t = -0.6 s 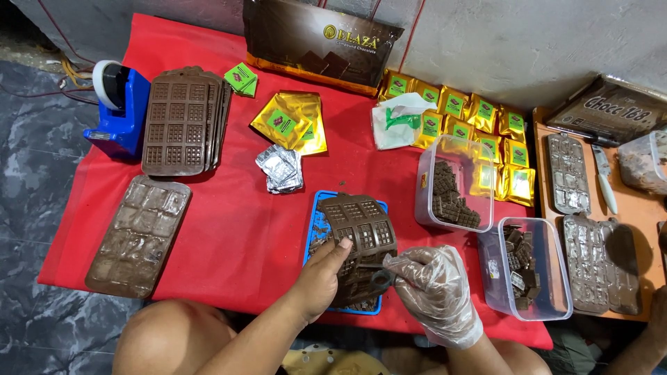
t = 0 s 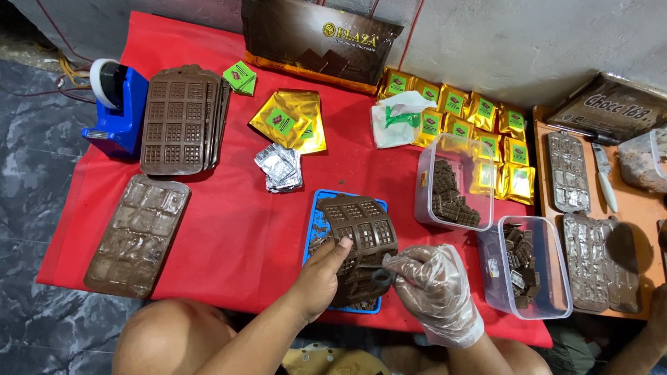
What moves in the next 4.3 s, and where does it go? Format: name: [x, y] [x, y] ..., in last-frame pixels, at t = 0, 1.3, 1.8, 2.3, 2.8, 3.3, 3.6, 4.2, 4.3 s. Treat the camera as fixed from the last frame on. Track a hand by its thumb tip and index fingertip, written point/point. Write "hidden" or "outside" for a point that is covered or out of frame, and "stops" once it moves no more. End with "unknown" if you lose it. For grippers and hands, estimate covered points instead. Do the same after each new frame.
small black-handled scissors: [380, 271] [381, 269] [382, 266] [380, 274] [382, 271] [384, 268] [389, 264] [393, 262] [394, 261]

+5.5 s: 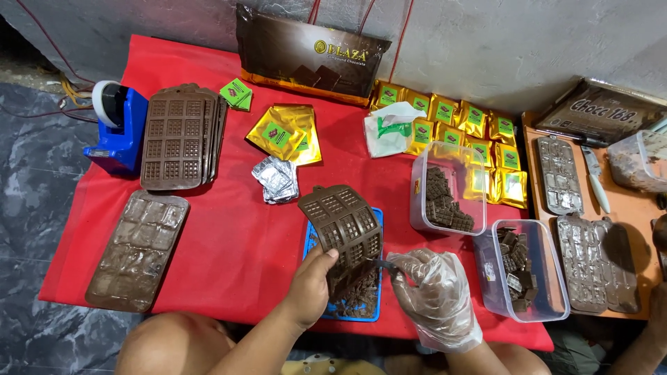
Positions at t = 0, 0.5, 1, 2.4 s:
brown silicone chocolate mold: [345, 237] [348, 237] [347, 237] [334, 223]
small black-handled scissors: [389, 266] [392, 259] [387, 270] [403, 250]
left hand: [332, 250]/[347, 235] [337, 251]/[356, 233] [338, 252]/[358, 234] [323, 245]/[339, 223]
right hand: [400, 269]/[389, 259] [397, 263]/[396, 260] [393, 269]/[384, 264] [401, 258]/[404, 258]

